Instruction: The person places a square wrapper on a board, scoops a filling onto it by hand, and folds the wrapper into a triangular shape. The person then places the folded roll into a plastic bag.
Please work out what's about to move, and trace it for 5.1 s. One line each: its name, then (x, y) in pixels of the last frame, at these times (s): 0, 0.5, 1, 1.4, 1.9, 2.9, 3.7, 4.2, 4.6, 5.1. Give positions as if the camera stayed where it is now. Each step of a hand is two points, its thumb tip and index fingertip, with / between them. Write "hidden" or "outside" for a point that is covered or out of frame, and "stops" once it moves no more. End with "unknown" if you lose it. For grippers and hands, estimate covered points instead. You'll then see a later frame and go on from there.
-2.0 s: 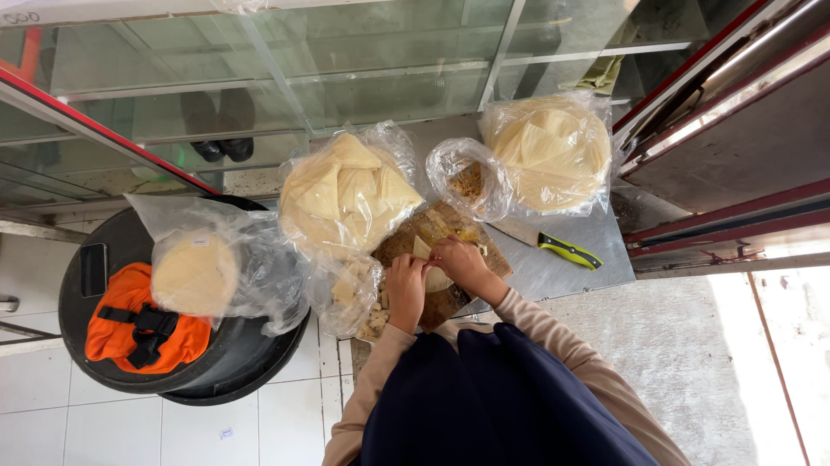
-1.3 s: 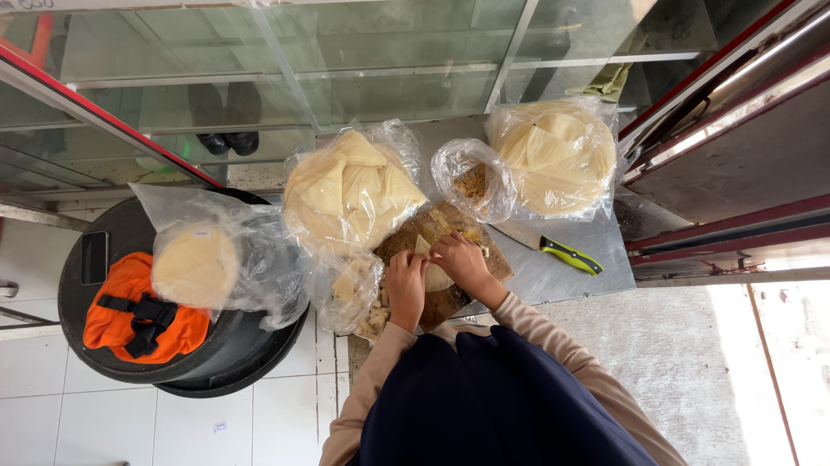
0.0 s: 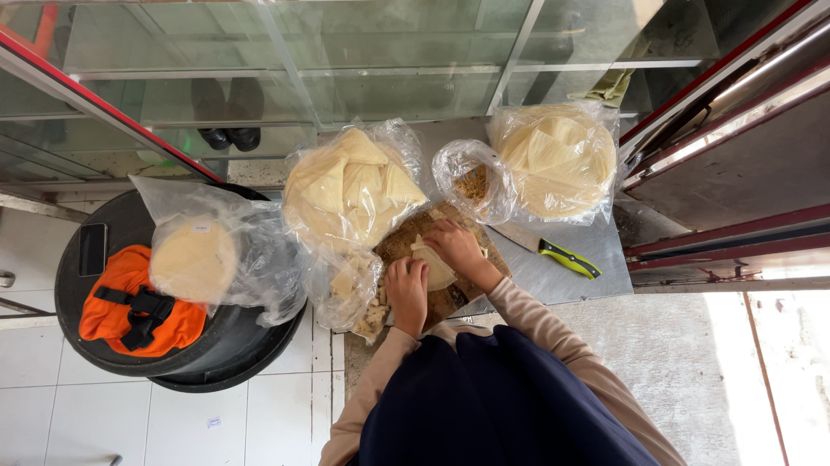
thin pastry wrapper with filling: (420, 247) (399, 229) (369, 250) (343, 268) (344, 277) (338, 273) (339, 273) (337, 273) (330, 274) (309, 274)
left hand: (427, 266)/(423, 262) (424, 280)/(421, 267) (378, 301)/(379, 299) (330, 280)/(327, 268) (335, 279)/(332, 276) (341, 283)/(335, 287) (340, 280)/(334, 284) (339, 280)/(333, 285) (333, 277)/(328, 284) (310, 278)/(308, 279)
right hand: (426, 243)/(427, 237) (406, 236)/(404, 228) (355, 261)/(355, 255) (364, 267)/(357, 269) (359, 273)/(359, 271) (348, 265)/(335, 251) (361, 272)/(358, 270) (357, 271)/(354, 271) (344, 269)/(344, 269) (317, 274)/(316, 271)

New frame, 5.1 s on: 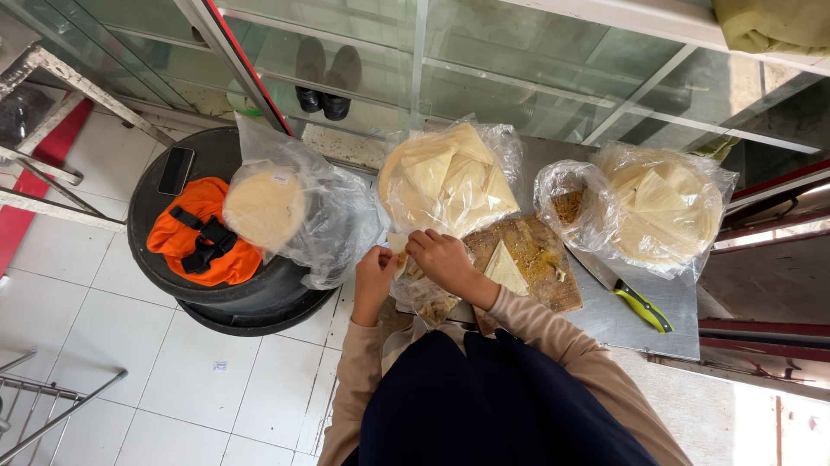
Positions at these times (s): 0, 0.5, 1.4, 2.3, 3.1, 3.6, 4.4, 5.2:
thin pastry wrapper with filling: (401, 251) (448, 253) (514, 278) stops
left hand: (397, 256)/(393, 256) (443, 264)/(441, 262) (500, 257)/(501, 254) (519, 294)/(501, 291) (507, 295)/(507, 287) (501, 289)/(495, 284) (498, 289)/(492, 289) (498, 300)/(500, 287)
right hand: (414, 254)/(414, 250) (466, 265)/(463, 260) (542, 271)/(542, 259) (533, 276)/(537, 275) (529, 291)/(531, 282) (525, 281)/(529, 271) (516, 292)/(524, 288) (523, 298)/(521, 290)

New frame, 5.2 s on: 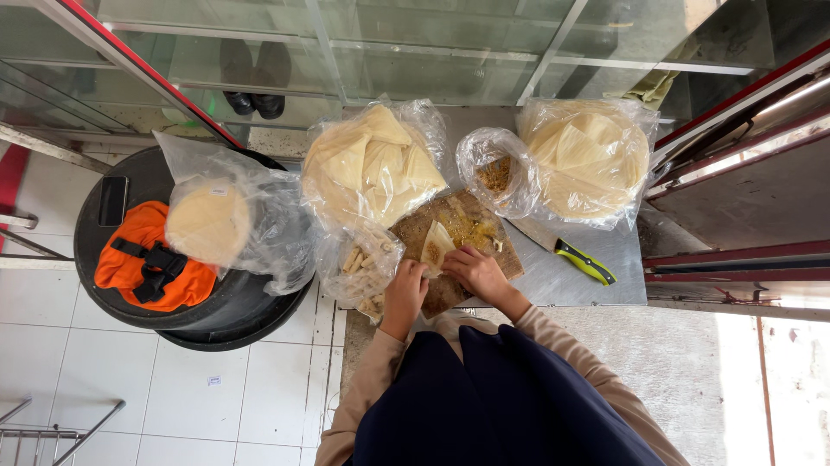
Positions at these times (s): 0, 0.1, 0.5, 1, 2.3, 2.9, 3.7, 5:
left hand: (426, 280)/(425, 267) (427, 281)/(426, 268) (429, 270)/(428, 268) (430, 263)/(427, 263) stops
right hand: (448, 274)/(445, 267) (450, 271)/(446, 264) (449, 266)/(447, 262) (448, 261)/(449, 257) (445, 262)/(447, 255) (443, 258)/(444, 251) (443, 262)/(446, 254) (443, 255)/(437, 249)

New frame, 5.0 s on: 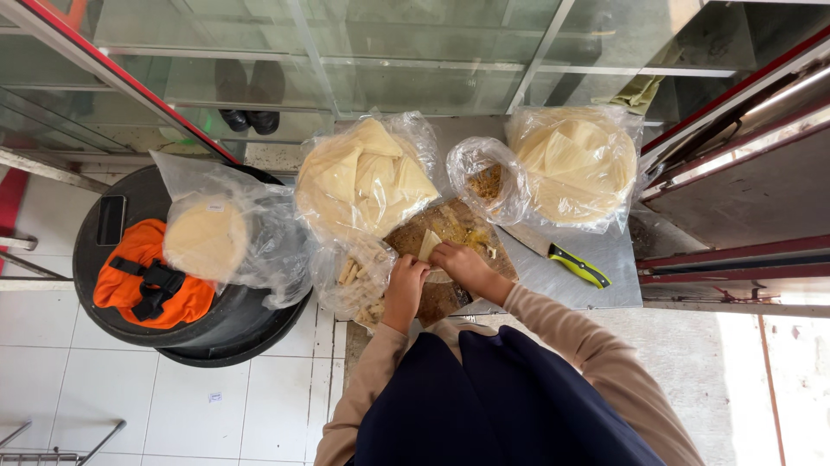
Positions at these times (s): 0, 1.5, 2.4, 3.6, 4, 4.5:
right hand: (440, 265)/(434, 260) (442, 263)/(443, 258) (444, 270)/(442, 266) (464, 265)/(442, 263) (454, 268)/(445, 261) (446, 268)/(451, 265)

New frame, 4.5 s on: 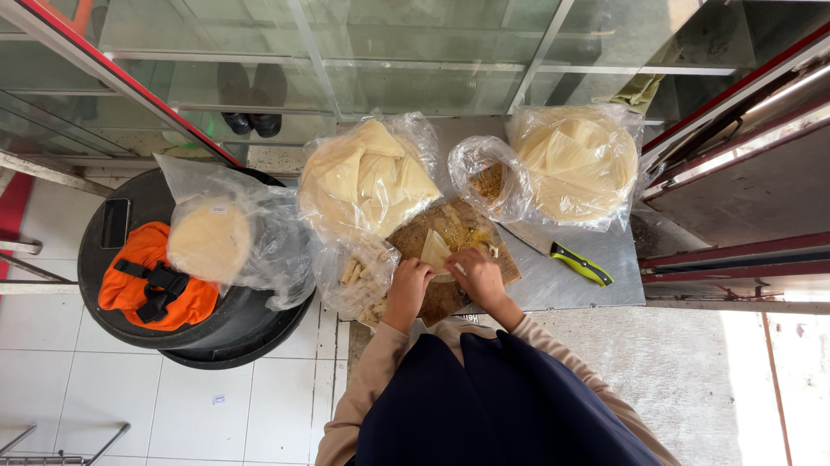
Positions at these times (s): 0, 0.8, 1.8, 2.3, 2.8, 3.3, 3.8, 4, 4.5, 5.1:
left hand: (434, 275)/(431, 272) (434, 273)/(431, 273) (432, 272)/(430, 270) (432, 273)/(429, 272) (431, 273)/(430, 270) (430, 270)/(428, 267) (430, 266)/(427, 263) (427, 263)/(425, 257) (426, 260)/(424, 253) (420, 255)/(420, 247)
right hand: (446, 266)/(450, 263) (514, 269)/(498, 250) (458, 280)/(435, 261) (455, 268)/(431, 255) (441, 274)/(443, 267) (438, 268)/(438, 263) (433, 263)/(436, 260) (431, 260)/(434, 258) (430, 254)/(430, 253) (429, 249)/(428, 244)

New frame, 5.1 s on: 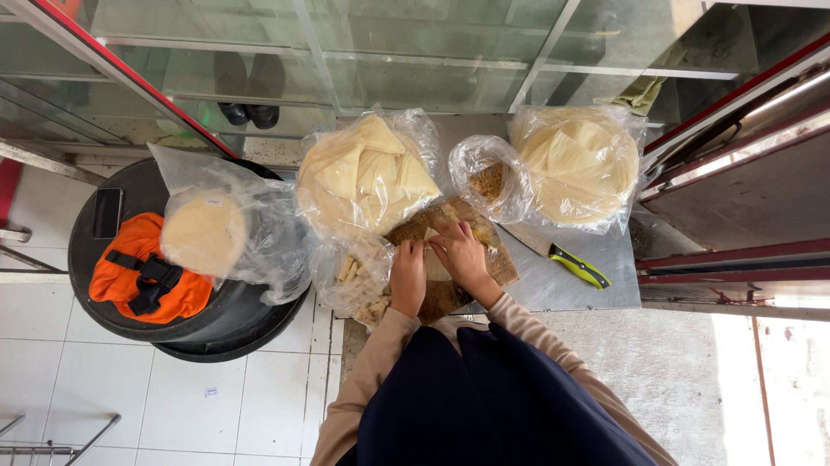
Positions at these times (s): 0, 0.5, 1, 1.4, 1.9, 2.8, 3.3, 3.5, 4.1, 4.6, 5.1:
clear plastic bag of folded rolls: (354, 276) (354, 276) (354, 276) (366, 277) (363, 281) (366, 279) (365, 280) (361, 277) (373, 278) stops
left hand: (424, 253)/(424, 245) (430, 252)/(427, 245) (360, 267)/(358, 259) (329, 284)/(320, 277) (335, 284)/(332, 286) (332, 283)/(321, 275) (328, 281)/(320, 277) (329, 282)/(315, 275) (347, 275)/(341, 265) stops
right hand: (433, 246)/(432, 241) (437, 250)/(434, 235) (458, 242)/(460, 234) (388, 252)/(381, 246) (366, 270)/(358, 266) (339, 282)/(336, 277) (337, 278)/(337, 274) (375, 278)/(373, 275) (512, 272)/(527, 267) (458, 272)/(465, 268) (455, 276)/(461, 272)

